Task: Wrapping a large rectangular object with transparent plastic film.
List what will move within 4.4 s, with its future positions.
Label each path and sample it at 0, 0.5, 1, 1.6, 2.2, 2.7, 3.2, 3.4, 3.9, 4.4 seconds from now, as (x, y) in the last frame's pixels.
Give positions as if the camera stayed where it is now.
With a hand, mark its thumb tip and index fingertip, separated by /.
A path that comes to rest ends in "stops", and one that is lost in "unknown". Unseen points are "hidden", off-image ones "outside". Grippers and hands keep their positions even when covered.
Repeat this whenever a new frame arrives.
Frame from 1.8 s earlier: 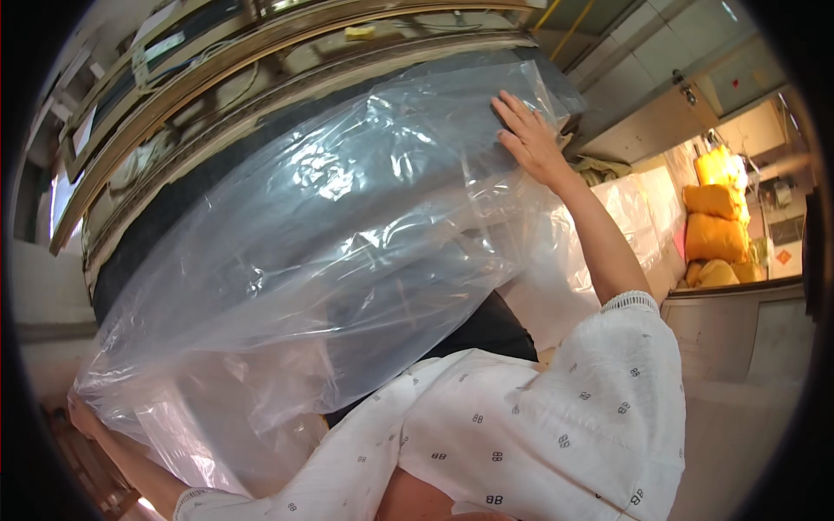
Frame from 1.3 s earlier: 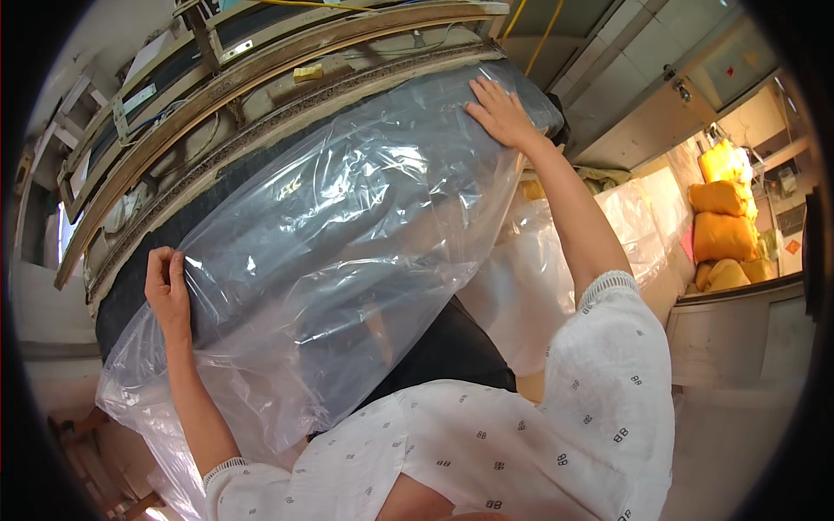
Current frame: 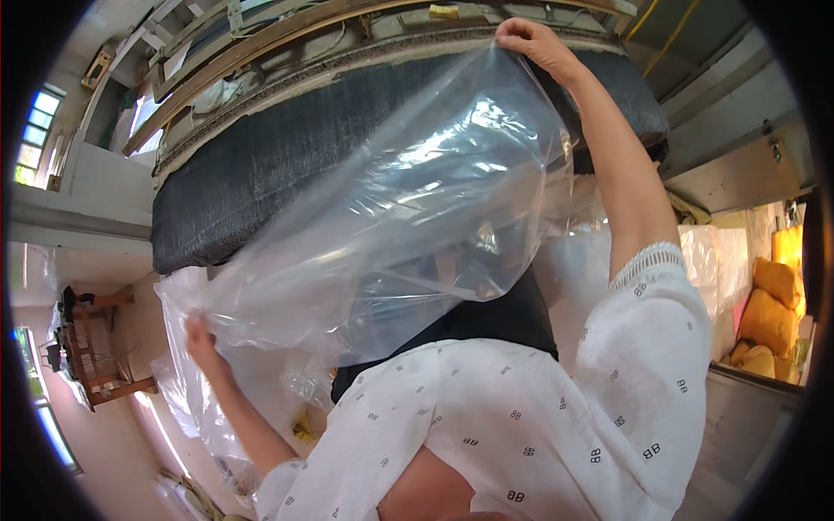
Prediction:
transparent plastic sheet: (397, 228) (357, 169) (352, 154) (356, 140) (374, 172) (361, 242) (328, 257) (323, 294) (357, 303) (371, 217)
left hand: (201, 319)/(201, 314) (178, 155)/(177, 161) (184, 138)/(178, 153) (181, 148)/(175, 153) (356, 224)/(347, 195) (326, 269)/(315, 247) (161, 228)/(114, 115) (609, 255)/(592, 40) (567, 166)/(585, 140) (97, 96)/(92, 91)
right hand: (501, 41)/(499, 39) (532, 31)/(537, 32) (533, 29)/(551, 27) (546, 16)/(555, 29) (519, 79)/(531, 74) (549, 90)/(553, 86) (586, 257)/(585, 244) (578, 277)/(582, 263) (590, 223)/(607, 215) (613, 263)/(611, 261)

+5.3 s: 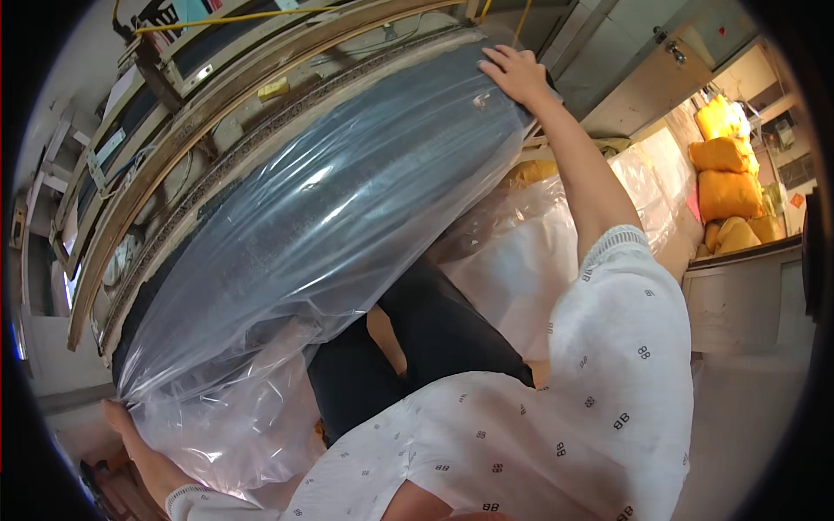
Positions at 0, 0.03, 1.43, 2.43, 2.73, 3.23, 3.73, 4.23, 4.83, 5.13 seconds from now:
transparent plastic sheet: (306, 241) (305, 242) (328, 204) (190, 327) stops
transparent plastic sheet: (528, 254) (528, 254) (564, 273) (646, 314) (754, 403) (315, 330) (277, 417) (298, 423) (296, 411) (277, 420)
left hand: (107, 395)/(99, 392) (107, 385)/(100, 381) (195, 247)/(192, 224) (589, 294)/(590, 293) (546, 147)/(563, 145) (104, 402)/(102, 390) (231, 490)/(232, 483) (224, 482)/(227, 486) (284, 512)/(294, 513) (236, 449)/(230, 443)
right hand: (484, 68)/(488, 48) (487, 68)/(491, 48) (550, 258)/(550, 262) (574, 321)/(596, 267) (760, 231)/(766, 219) outside (260, 251)/(249, 256) (613, 236)/(604, 232) (201, 342)/(174, 332) (234, 350)/(194, 319)

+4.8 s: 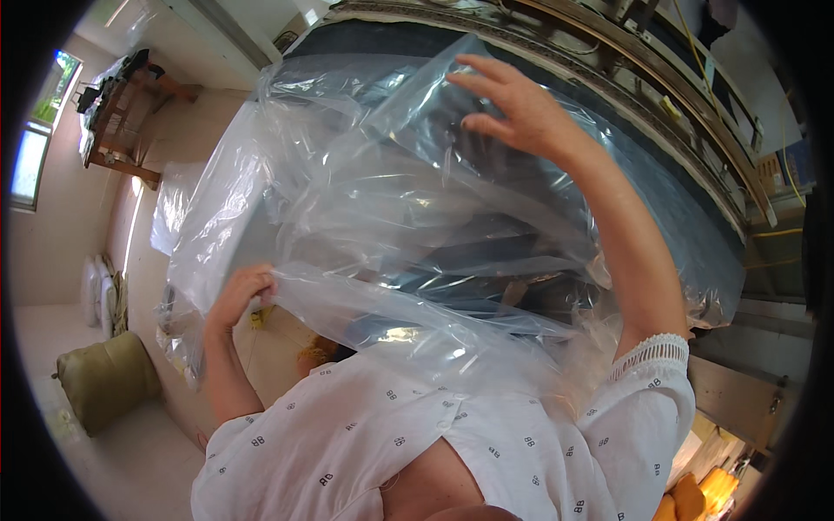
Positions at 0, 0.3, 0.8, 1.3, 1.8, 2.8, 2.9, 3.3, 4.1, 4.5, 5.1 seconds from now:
transparent plastic sheet: (410, 241) (410, 228) (413, 209) (415, 200) (417, 178) (394, 184) (394, 189) (428, 197) (518, 229) (513, 238) (500, 199)
left hand: (267, 280)/(269, 291) (330, 196)/(331, 187) (357, 38)/(366, 43) (395, 46)/(389, 56) (382, 20)/(385, 15) (274, 76)/(271, 76) (273, 75)/(270, 73) (277, 53)/(279, 51) (227, 50)/(227, 48) (178, 101)/(180, 93) (371, 6)/(366, 8)
right hand: (478, 119)/(468, 84) (473, 154)/(477, 101) (490, 144)/(510, 90) unknown

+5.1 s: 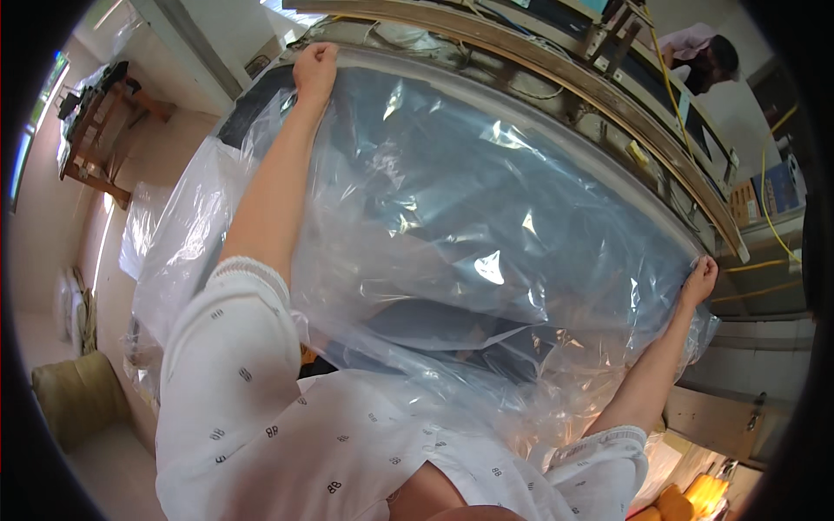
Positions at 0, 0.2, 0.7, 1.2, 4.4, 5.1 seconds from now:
transparent plastic sheet: (456, 254) (461, 244) (454, 233) (496, 253) (500, 305) (494, 299)
left hand: (334, 44)/(331, 46) (346, 43)/(343, 42) (329, 43)/(325, 48) (318, 40)/(320, 49) (253, 152)/(253, 153) (210, 160)/(217, 150)
right hand: (706, 254)/(706, 255) (703, 246)/(704, 248) (707, 246)/(711, 257) (718, 249)/(709, 253) (659, 258)/(665, 251) (686, 226)/(680, 221)

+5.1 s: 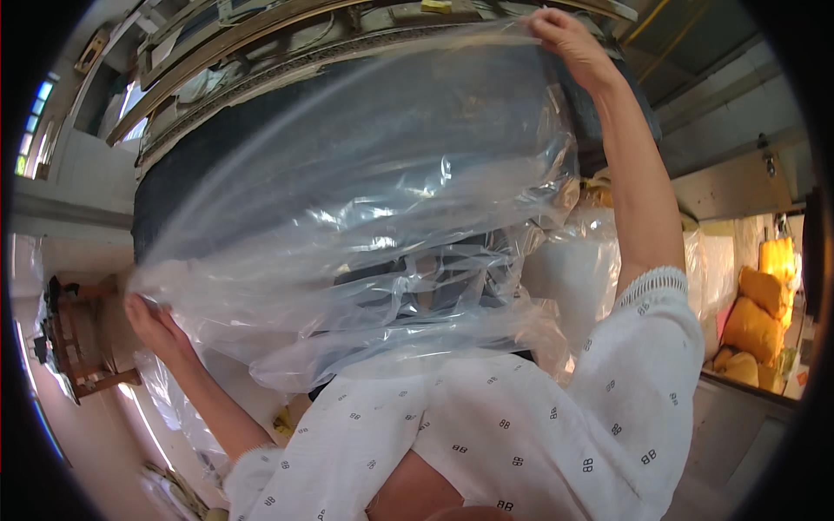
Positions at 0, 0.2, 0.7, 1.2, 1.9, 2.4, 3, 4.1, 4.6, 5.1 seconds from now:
transparent plastic sheet: (378, 228) (359, 221) (367, 196) (360, 190) (363, 217) (280, 181) (304, 230) (366, 228) (391, 287) (281, 355)
left hand: (132, 298)/(133, 287) (129, 187)/(132, 183) (180, 116)/(178, 121) (171, 129)/(168, 138) (238, 127)/(231, 119) (385, 74)/(362, 39) (188, 322)/(180, 311) (459, 356)/(476, 339) (348, 261)/(332, 247) (250, 314)/(220, 316)
right hand: (536, 23)/(529, 25) (552, 18)/(555, 17) (554, 29)/(558, 32) (567, 23)/(577, 32) (618, 69)/(623, 72) (478, 129)/(461, 92) (338, 262)/(331, 240) (401, 264)/(376, 242) (418, 289)/(377, 276) (332, 391)/(288, 304)

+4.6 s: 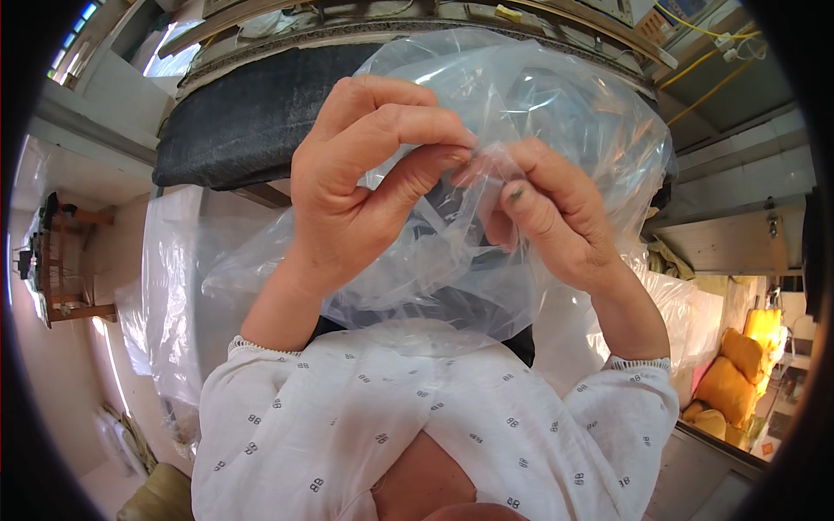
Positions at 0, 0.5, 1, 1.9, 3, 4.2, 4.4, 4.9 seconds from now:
transparent plastic sheet: (482, 189) (382, 213) (389, 192) (564, 196) (396, 182) (369, 143) (410, 148) (375, 132)
left hand: (449, 163)/(450, 140) (354, 176)/(341, 155) (70, 186)/(62, 173) (173, 104)/(170, 108) (175, 100)/(171, 105) (183, 86)/(184, 93) (173, 109)/(173, 112) (194, 94)/(193, 97)
right hand: (500, 199)/(471, 180) (450, 234)/(437, 145) (525, 181)/(529, 171) (793, 229)/(791, 221) (508, 96)/(502, 91) (380, 188)/(398, 174) (386, 196)/(397, 179) (630, 104)/(581, 46)

